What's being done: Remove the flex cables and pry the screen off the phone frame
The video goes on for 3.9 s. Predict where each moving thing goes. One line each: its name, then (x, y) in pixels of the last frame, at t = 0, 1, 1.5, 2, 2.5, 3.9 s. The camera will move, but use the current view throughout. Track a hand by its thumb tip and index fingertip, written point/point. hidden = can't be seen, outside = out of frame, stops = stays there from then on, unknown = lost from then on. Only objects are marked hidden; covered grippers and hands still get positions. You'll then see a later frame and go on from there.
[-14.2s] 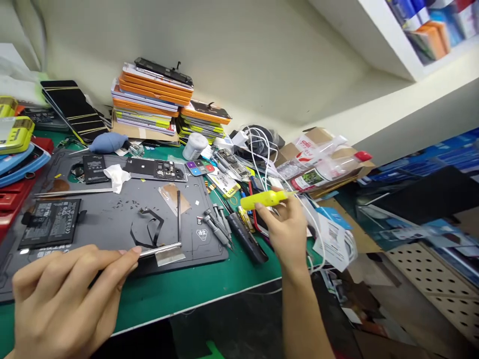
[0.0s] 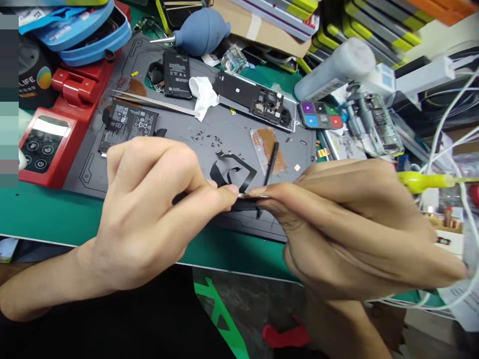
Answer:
silver phone frame with screen: (239, 197) (188, 207) (188, 199) (185, 189) (191, 201) (193, 196)
thin silvery pry sheet: (256, 196) (246, 203) (242, 205) (240, 194) (249, 209) hidden
left hand: (209, 196)/(232, 190) (129, 201)/(150, 205) (121, 192)/(148, 200) (132, 189)/(151, 195) (188, 242)/(171, 211) (139, 198)/(148, 189)

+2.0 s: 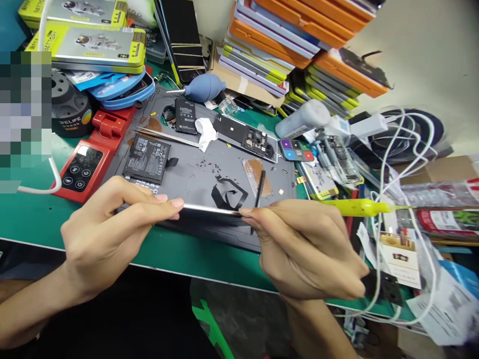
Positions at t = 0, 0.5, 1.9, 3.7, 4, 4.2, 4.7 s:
silver phone frame with screen: (202, 209) (206, 219) (208, 215) (209, 220) (206, 221) (204, 214) (205, 214)
thin silvery pry sheet: (243, 215) (250, 227) hidden hidden (247, 229) (245, 222) (243, 222)
left hand: (157, 207)/(181, 214) (207, 251)/(194, 227) (167, 215)/(175, 208) (164, 213)/(177, 215) (169, 217)/(175, 218) (163, 214)/(175, 214) (167, 212)/(181, 215)
right hand: (254, 213)/(251, 223) (276, 226)/(256, 224) unknown

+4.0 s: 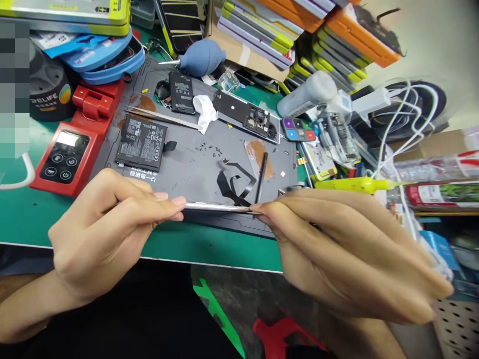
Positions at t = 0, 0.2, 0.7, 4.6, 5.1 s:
silver phone frame with screen: (210, 207) (207, 200) (208, 199) (244, 196) (241, 199)
thin silvery pry sheet: (253, 212) (250, 205) (250, 205) (266, 202) (254, 204)
right hand: (274, 210)/(265, 217) (273, 207)/(257, 215) (265, 201)/(254, 212) (286, 272)/(259, 239) unknown

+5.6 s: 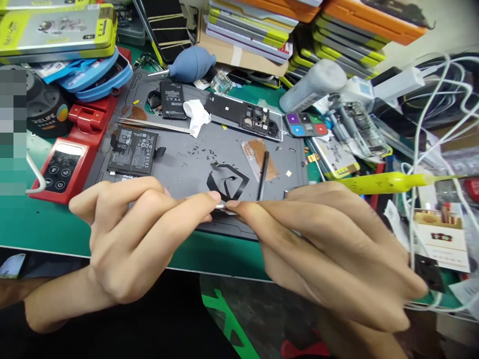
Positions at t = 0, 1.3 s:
thin silvery pry sheet: (231, 211) (245, 208)
right hand: (248, 225)/(223, 222) (268, 240)/(242, 224)

